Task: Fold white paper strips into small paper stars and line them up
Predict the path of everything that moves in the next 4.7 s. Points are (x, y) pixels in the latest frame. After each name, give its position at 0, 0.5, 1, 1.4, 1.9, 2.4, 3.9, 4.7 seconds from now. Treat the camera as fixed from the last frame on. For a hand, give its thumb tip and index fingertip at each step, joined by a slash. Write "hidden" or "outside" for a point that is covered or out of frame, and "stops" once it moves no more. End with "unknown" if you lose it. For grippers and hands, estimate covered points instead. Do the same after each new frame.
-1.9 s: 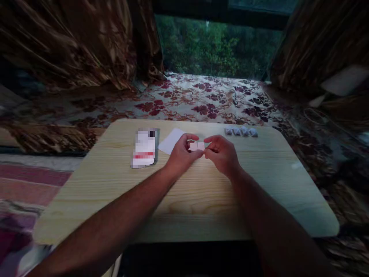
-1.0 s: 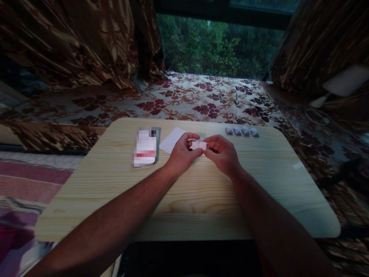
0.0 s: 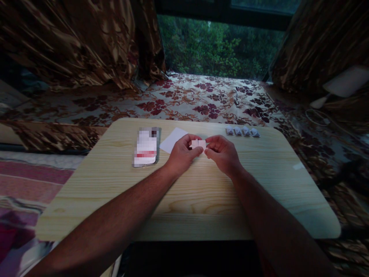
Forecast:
left hand: (203, 149)/(201, 141) (204, 151)/(201, 143) (205, 152)/(205, 145) (202, 148)/(199, 143) (205, 149)/(201, 146) (202, 150)/(199, 154) stops
right hand: (205, 151)/(207, 143) (206, 153)/(208, 143) (210, 149)/(211, 139) (206, 148)/(208, 145) (205, 149)/(206, 149) (206, 150)/(206, 151) (206, 152)/(206, 159) (206, 152)/(204, 157)

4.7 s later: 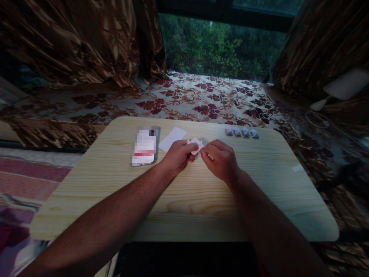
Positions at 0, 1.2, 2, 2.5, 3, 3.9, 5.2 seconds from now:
small folded white paper: (196, 145) (197, 143) (197, 143) (198, 144) (198, 144) (204, 143) (202, 144)
right hand: (205, 152)/(203, 158) (205, 147)/(204, 151) (205, 148)/(204, 151) (205, 149)/(206, 152) (206, 149)/(206, 153) (208, 147)/(210, 151) (204, 149)/(205, 153)

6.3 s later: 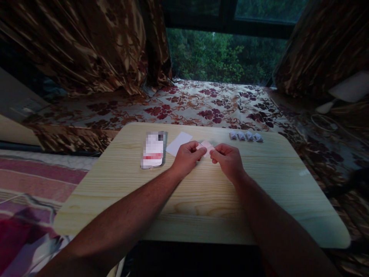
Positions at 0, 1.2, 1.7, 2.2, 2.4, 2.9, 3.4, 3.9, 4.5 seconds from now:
small folded white paper: (206, 147) (205, 143) (208, 144) (206, 147) (206, 148) (207, 153) stops
left hand: (207, 150)/(203, 154) (203, 145)/(201, 144) (210, 154)/(212, 148) (207, 150)/(205, 143) (206, 150)/(204, 147) (206, 152)/(206, 148) (204, 152)/(205, 149) (207, 151)/(204, 149) (208, 151)/(204, 146)
right hand: (211, 151)/(212, 156) (212, 148)/(216, 150) (209, 150)/(209, 148) stops

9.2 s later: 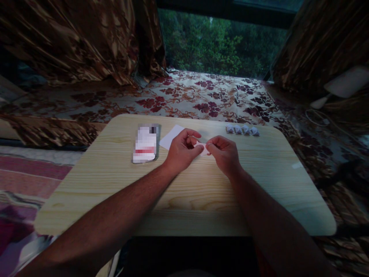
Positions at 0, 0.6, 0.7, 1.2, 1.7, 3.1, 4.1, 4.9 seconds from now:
left hand: (204, 148)/(200, 137) (206, 149)/(201, 139) (206, 149)/(201, 139) (206, 149)/(201, 139) (204, 147)/(201, 141) (204, 145)/(201, 146) (204, 147)/(201, 149) (205, 147)/(202, 144)

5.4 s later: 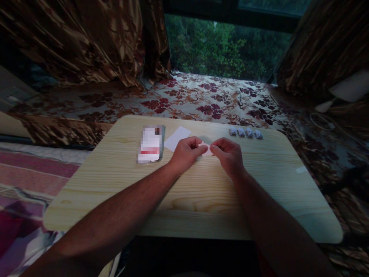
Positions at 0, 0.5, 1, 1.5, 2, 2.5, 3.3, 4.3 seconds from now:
left hand: (208, 147)/(203, 150) (208, 146)/(202, 148) (208, 147)/(205, 148) (207, 147)/(204, 149) (206, 145)/(203, 147) (206, 148)/(204, 150) (207, 146)/(203, 146) (211, 150)/(206, 142)

